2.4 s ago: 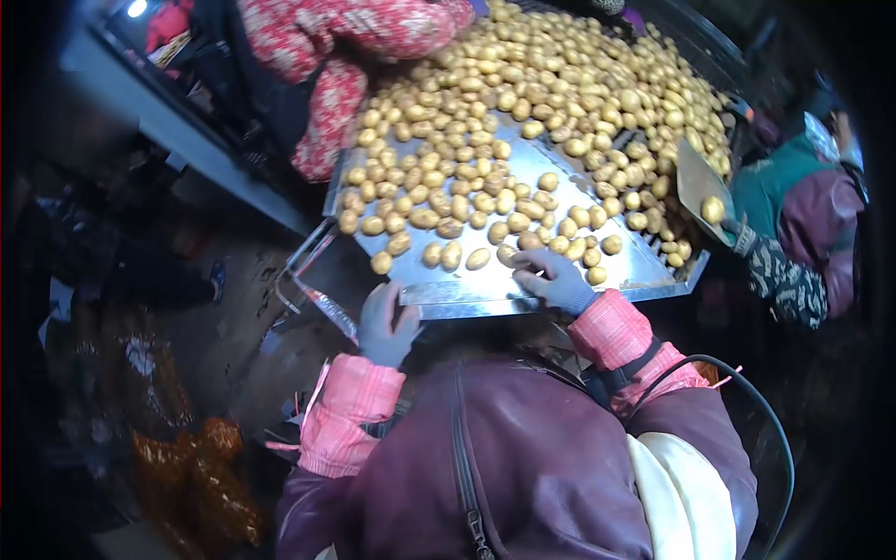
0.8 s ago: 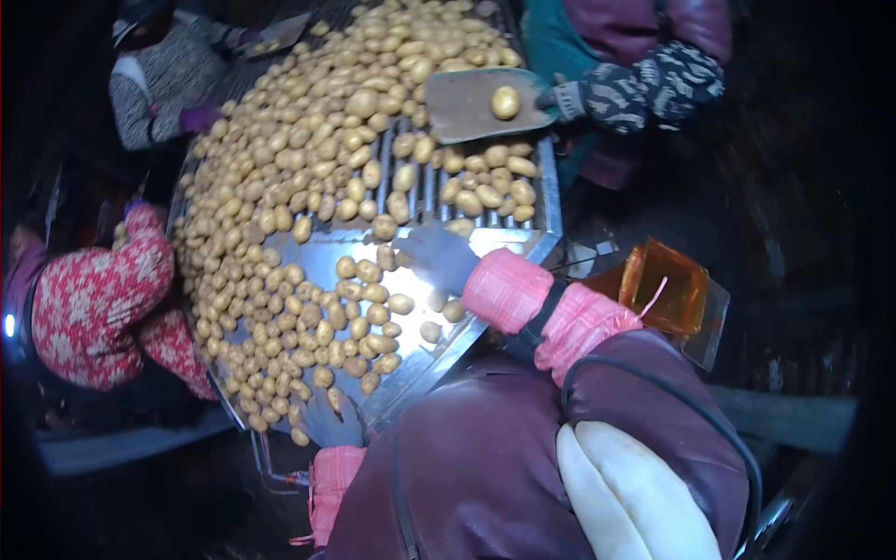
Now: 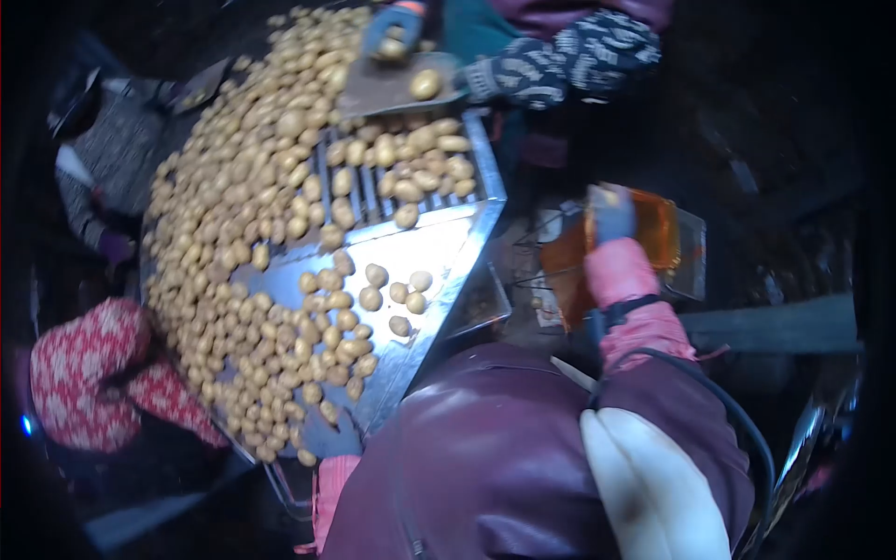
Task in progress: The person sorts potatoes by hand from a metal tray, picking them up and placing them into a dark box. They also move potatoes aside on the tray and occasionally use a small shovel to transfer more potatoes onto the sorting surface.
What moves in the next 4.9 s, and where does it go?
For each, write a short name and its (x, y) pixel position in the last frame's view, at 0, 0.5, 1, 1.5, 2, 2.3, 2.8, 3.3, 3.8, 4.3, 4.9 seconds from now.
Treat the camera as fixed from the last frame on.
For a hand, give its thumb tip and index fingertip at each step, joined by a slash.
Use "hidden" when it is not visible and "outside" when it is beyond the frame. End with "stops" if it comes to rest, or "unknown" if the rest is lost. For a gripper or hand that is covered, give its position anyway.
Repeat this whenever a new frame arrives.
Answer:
handful of potatoes: hidden hidden hidden hidden hidden hidden (282, 435) (290, 404) (290, 416) (301, 419) (294, 422)
left hand: (341, 412)/(312, 405) (374, 381)/(359, 358) (332, 393)/(304, 382) (320, 421)/(291, 414) (274, 357)/(249, 346) (286, 398)/(266, 388) (287, 423)/(271, 416) (269, 395)/(281, 379) (273, 401)/(279, 383) (271, 415)/(291, 392) (261, 420)/(283, 391)
right hand: (589, 192)/(594, 188) (419, 226)/(407, 202) (370, 305)/(347, 287) (396, 309)/(373, 292) (384, 301)/(368, 279) (350, 317)/(328, 299) (289, 303)/(270, 289) (242, 332)/(231, 325) (279, 307)/(274, 303) (267, 286)/(255, 283) (274, 341)/(265, 329)

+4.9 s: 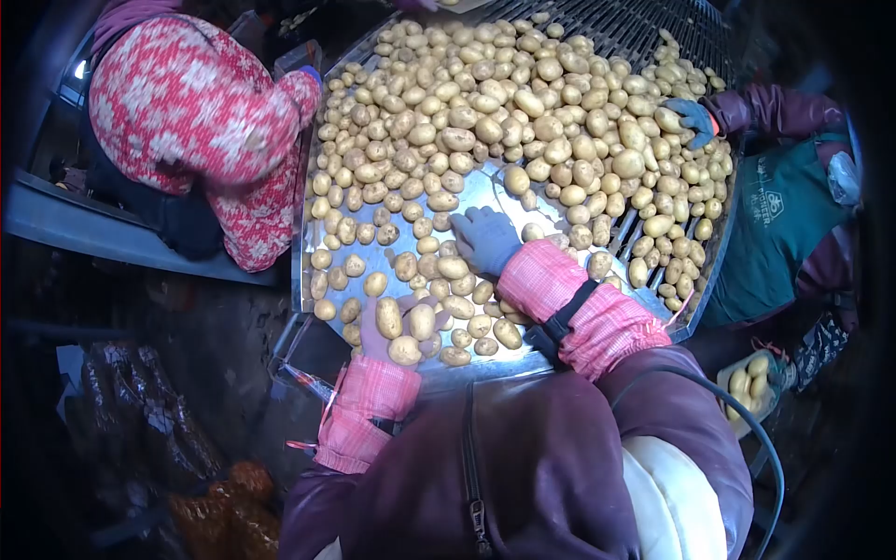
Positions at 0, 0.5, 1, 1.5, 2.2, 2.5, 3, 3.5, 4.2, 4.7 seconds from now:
handful of potatoes: (405, 330) (415, 329) (414, 342) (426, 366) (436, 412) (446, 426) (442, 458) (388, 506) outside hidden
pair of potatoes: hidden hidden hidden hidden (488, 237) (502, 245) (626, 399) (455, 447) hidden hidden
left hand: (373, 297)/(424, 296) (371, 297)/(425, 277) (371, 316)/(421, 294) (384, 342)/(425, 320) (394, 395)/(430, 364) (402, 414)/(440, 381) (403, 443)/(444, 419) (351, 509)/(371, 479) outside/(353, 559) (371, 454)/(350, 430)
right hand: (452, 246)/(452, 226) (443, 272)/(434, 245) (465, 234)/(460, 220) (600, 225)/(602, 217) (498, 252)/(496, 233) (508, 265)/(495, 237) (623, 400)/(615, 377) (437, 443)/(433, 437) outside/(326, 546) (402, 478)/(397, 457)

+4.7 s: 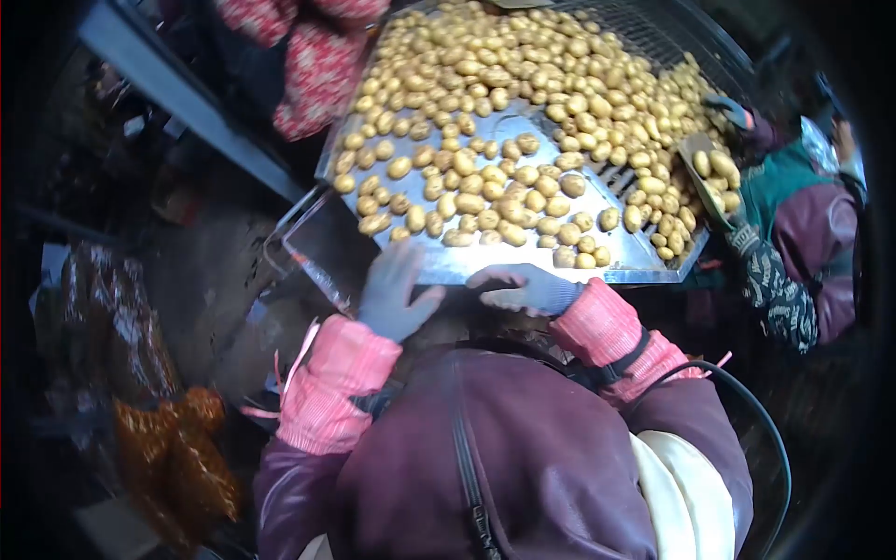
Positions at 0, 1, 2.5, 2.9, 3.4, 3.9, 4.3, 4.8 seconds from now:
handful of potatoes: hidden hidden (359, 255) (355, 239) (369, 230) (415, 207) (414, 215) (414, 217)
left hand: (432, 290)/(419, 247) (434, 182)/(449, 185) (348, 219)/(366, 215) (340, 211)/(364, 207) (340, 201)/(379, 198) (392, 175)/(424, 183) (393, 181)/(425, 193) (397, 187)/(426, 197)
right hand: (482, 300)/(470, 287) (513, 166)/(501, 157) (401, 182)/(401, 166) (399, 168)/(381, 154) (374, 194)/(359, 169) (600, 242)/(609, 209) (534, 215)/(525, 175) (496, 145)/(492, 137)

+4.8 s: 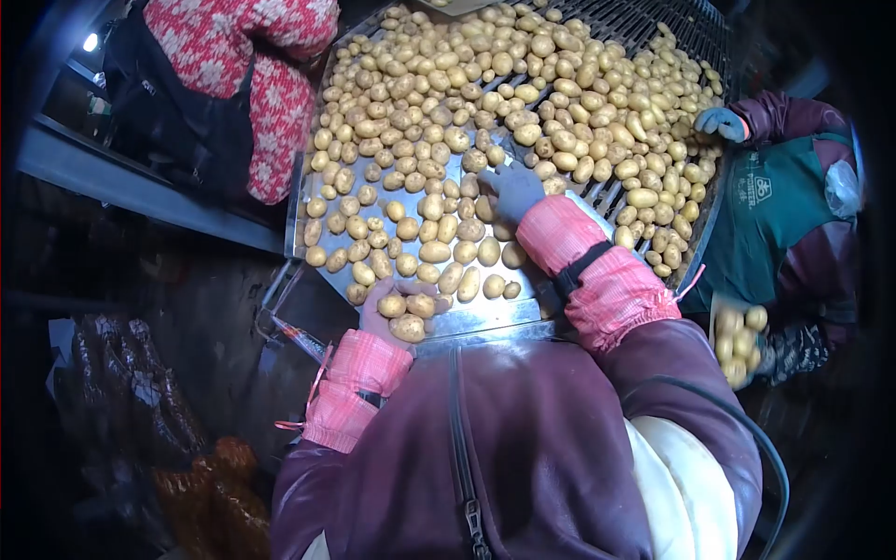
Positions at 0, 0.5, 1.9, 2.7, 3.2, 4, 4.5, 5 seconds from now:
handful of potatoes: (407, 312) (405, 310) (411, 315) (414, 321) (419, 322) (445, 321) (438, 309) (438, 308)
pair of potatoes: hidden hidden hidden hidden hidden hidden (546, 196) (545, 150)
round yellow potato: hidden hidden (566, 301) (607, 305) hidden hidden hidden hidden
left hand: (384, 278)/(416, 290) (380, 274)/(422, 287) (386, 278)/(418, 288) (394, 280)/(427, 293) (399, 279)/(435, 298) (441, 283)/(470, 276) (438, 272)/(458, 270) (436, 286)/(456, 276)
right hand: (490, 193)/(484, 181) (468, 177)/(463, 161) (582, 339)/(583, 348) (623, 293)/(603, 290) (613, 322)/(613, 332) (563, 176)/(564, 157) (551, 186)/(542, 185) (552, 161)/(544, 135)

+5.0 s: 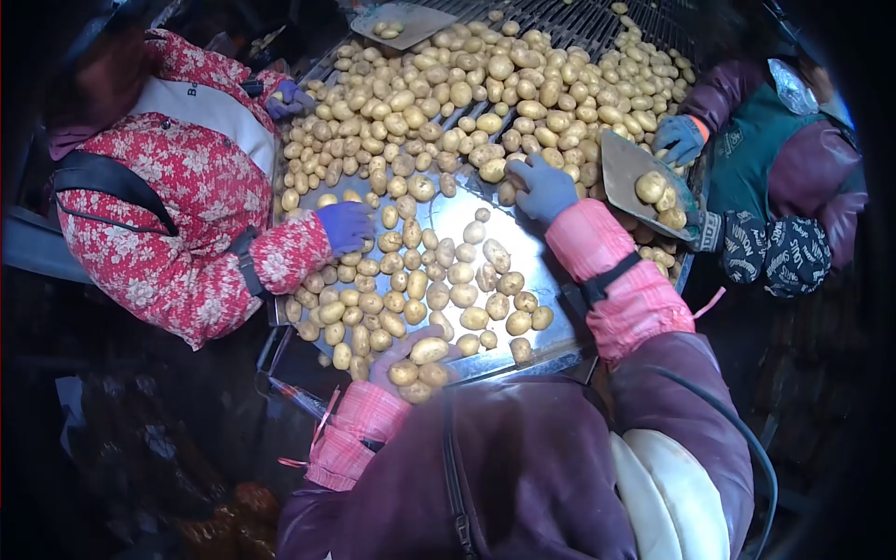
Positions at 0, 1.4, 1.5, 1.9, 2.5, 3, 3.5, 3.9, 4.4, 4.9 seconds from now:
handful of potatoes: (420, 370) (345, 470) (340, 495) (357, 538) hidden hidden hidden hidden hidden hidden
pair of potatoes: (512, 186) (335, 451) (322, 482) hidden hidden hidden hidden hidden hidden hidden
small yellow potato: hidden hidden hidden hidden hidden hidden (450, 254) (482, 268) (567, 348) hidden
left hand: (415, 349)/(435, 334) (316, 467)/(324, 446) (314, 495)/(319, 478) (350, 559)/(352, 542) (328, 430)/(313, 418) (431, 373)/(419, 354) (426, 363)/(413, 346) (412, 356)/(400, 336) (438, 301)/(431, 277) (425, 317)/(417, 294)
right hand: (522, 197)/(510, 169) (330, 457)/(324, 449) (316, 488)/(315, 480) (312, 555)/(303, 546) (374, 399)/(364, 384) (487, 316)/(488, 274) (451, 269)/(446, 255) (483, 272)/(483, 264) (569, 342)/(571, 339) (537, 282)/(542, 263)

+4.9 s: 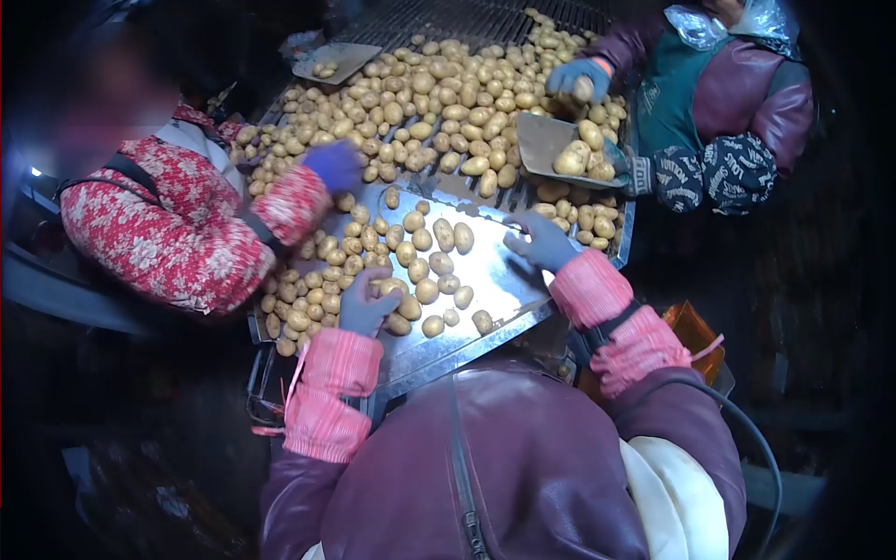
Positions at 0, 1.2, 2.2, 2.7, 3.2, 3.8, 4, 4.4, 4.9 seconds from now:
handful of potatoes: (391, 290) (427, 342) (383, 351) (375, 361) stops
large oblong potato: hidden hidden hidden (531, 219) (572, 246) hidden hidden hidden hidden
left hand: (397, 293)/(388, 276) (401, 307)/(443, 308) (358, 319)/(400, 323) (348, 329)/(387, 332) (346, 329)/(387, 329) (351, 327)/(395, 332) (348, 325)/(394, 333) (347, 326)/(388, 341) (346, 322)/(386, 336)
right hand: (507, 242)/(509, 227) (486, 288)/(486, 263) (562, 254)/(560, 214) (527, 227)/(530, 207) (577, 229)/(556, 229) (679, 295)/(681, 289) (551, 281)/(549, 267) (461, 316)/(446, 286) (429, 225)/(424, 204)

